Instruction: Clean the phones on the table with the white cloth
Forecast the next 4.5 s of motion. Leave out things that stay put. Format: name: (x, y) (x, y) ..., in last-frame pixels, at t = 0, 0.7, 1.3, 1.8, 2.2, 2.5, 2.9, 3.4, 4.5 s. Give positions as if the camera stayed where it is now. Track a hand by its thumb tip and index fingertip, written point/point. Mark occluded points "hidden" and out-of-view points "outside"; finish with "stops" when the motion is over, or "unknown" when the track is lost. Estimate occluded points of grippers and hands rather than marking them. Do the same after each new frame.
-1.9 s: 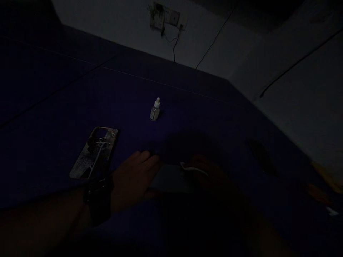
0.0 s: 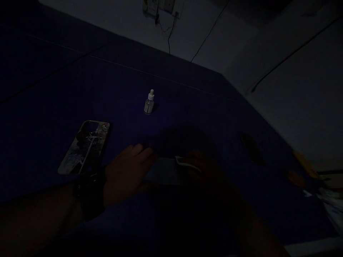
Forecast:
blue-gray smartphone: (165, 171) (162, 172) (165, 171) (163, 172) (162, 172) (161, 171) (160, 171) (153, 179) (164, 175)
white cloth: (186, 163) (180, 179) (189, 177) (151, 172) (182, 176) (150, 171) (179, 169) (157, 165) (170, 118)
left hand: (155, 184)/(159, 158) (146, 187)/(152, 159) (146, 186)/(151, 158) (144, 188)/(151, 156) (145, 191)/(152, 158) (145, 188)/(152, 157) (146, 191)/(152, 158) (146, 191)/(152, 158) (145, 192)/(150, 160)
right hand: (187, 166)/(176, 161) (188, 196)/(172, 183) (191, 195)/(177, 181) (162, 195)/(138, 183) (193, 197)/(174, 183) (163, 194)/(138, 184) (192, 187)/(170, 174) (169, 184)/(147, 172) (172, 106)/(172, 105)

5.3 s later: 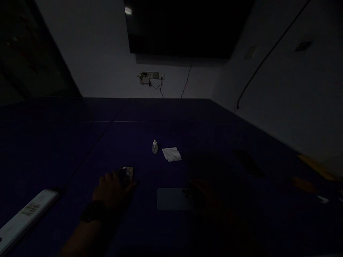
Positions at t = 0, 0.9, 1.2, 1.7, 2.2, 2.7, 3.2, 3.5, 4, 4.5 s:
blue-gray smartphone: (176, 199) (185, 201) (183, 202) (182, 202) (186, 189) (183, 183) (174, 186) (176, 189) (179, 192) (178, 194)
patterned phone case: (124, 180) (183, 199) (182, 201) (181, 201) (186, 186) (183, 181) (174, 185) (176, 188) (178, 189) (178, 192)
left hand: (135, 182)/(117, 177) (173, 212)/(185, 183) (170, 216)/(184, 185) (169, 218)/(184, 185) (179, 203)/(181, 176) (186, 204)/(179, 166) (182, 206)/(165, 168) (180, 198)/(171, 176) (169, 197)/(174, 190) (168, 200)/(173, 195)
right hand: (192, 214)/(188, 184) (188, 218)/(187, 182) (189, 223)/(185, 189) (190, 216)/(185, 192) (193, 194)/(190, 181) (194, 178)/(189, 178) (185, 178)/(179, 172) (184, 180)/(179, 176) (187, 191)/(180, 179) (186, 191)/(180, 191)

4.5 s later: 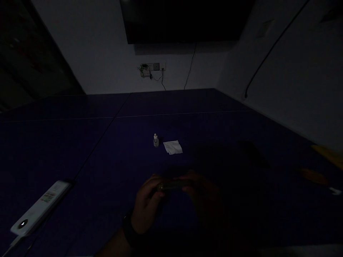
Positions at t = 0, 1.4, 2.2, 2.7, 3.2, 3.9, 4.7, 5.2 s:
left hand: (164, 191)/(170, 186) (168, 191)/(170, 183) (165, 189)/(168, 186) (158, 184)/(160, 179) (155, 174)/(161, 168) (162, 177)/(167, 173) (161, 176)/(165, 174) (160, 173)/(167, 174)
right hand: (182, 182)/(176, 183) (181, 191)/(179, 185) (177, 190)/(175, 190) (174, 184)/(171, 179) (181, 170)/(184, 158) (174, 181)/(175, 165) (176, 175)/(173, 163) (175, 174)/(172, 162)

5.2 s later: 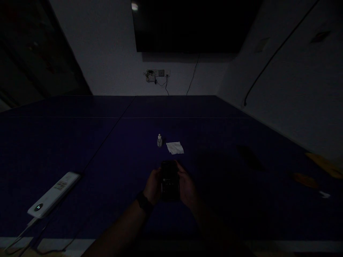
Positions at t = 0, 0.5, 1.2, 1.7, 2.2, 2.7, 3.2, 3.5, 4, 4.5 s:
left hand: (164, 168)/(170, 170) (160, 166)/(163, 167) (139, 160)/(139, 151) (138, 160)/(138, 153) (143, 160)/(146, 159) (159, 163)/(165, 168) (152, 158)/(166, 164) (157, 158)/(170, 164) (157, 155)/(171, 165) (155, 155)/(168, 162)
right hand: (177, 170)/(174, 160) (168, 172)/(166, 164) (188, 160)/(189, 152) (190, 161)/(190, 154) (186, 165)/(184, 167) (168, 178)/(165, 174) (171, 167)/(166, 166) (171, 171)/(169, 170) (173, 171)/(172, 171) (172, 176)/(170, 170)

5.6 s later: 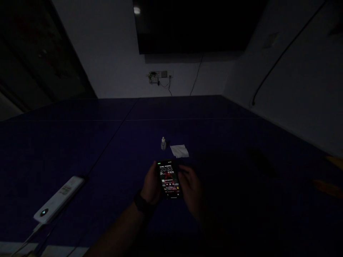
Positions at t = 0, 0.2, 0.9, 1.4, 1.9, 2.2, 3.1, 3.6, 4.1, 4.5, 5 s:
blue-gray smartphone: (169, 179) (171, 175) (169, 184) (172, 193) (171, 199) (172, 201) (172, 208) (176, 200) (180, 193) (182, 194) (184, 192)
patterned phone case: hidden hidden (167, 182) (171, 190) (170, 197) (170, 199) (170, 206) (173, 202) (176, 195) (177, 196) (164, 192)
left hand: (158, 159)/(171, 164) (158, 163)/(170, 165) (168, 182)/(172, 184) (169, 190)/(172, 195) (169, 197)/(171, 200) (168, 200)/(171, 204) (173, 204)/(170, 213) (176, 185)/(171, 196) (180, 178)/(175, 191) (183, 177)/(177, 191) (165, 168)/(165, 177)
right hand: (178, 172)/(175, 168) (179, 163)/(172, 166) (170, 183)/(165, 182) (174, 192)/(167, 194) (174, 199)/(168, 200) (173, 202)/(168, 202) (176, 204)/(172, 210) (164, 206)/(173, 183) (167, 211)/(177, 181) (170, 211)/(178, 181) (184, 192)/(186, 178)

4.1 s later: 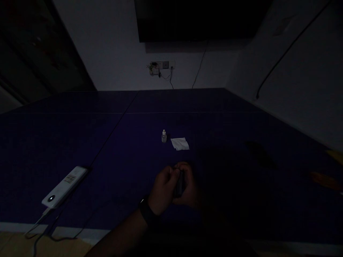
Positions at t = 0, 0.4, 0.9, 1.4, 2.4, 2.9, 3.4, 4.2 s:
blue-gray smartphone: (180, 183) (182, 184) (184, 182) (185, 179) (180, 173) stops
patterned phone case: (176, 185) (178, 186) (164, 182) (161, 177) (156, 172) stops
white cloth: (180, 143) (180, 143) (180, 143) (180, 143) (180, 143) (180, 143) (179, 144) (178, 136)
left hand: (181, 169)/(175, 181) (183, 168)/(177, 181) (166, 159)/(165, 168) unknown
right hand: (167, 199)/(177, 172) (170, 200)/(178, 172) (183, 183)/(186, 170) (190, 158)/(188, 159) (179, 156)/(178, 160) (182, 155)/(181, 156) (183, 137)/(185, 135) (179, 134)/(176, 135)

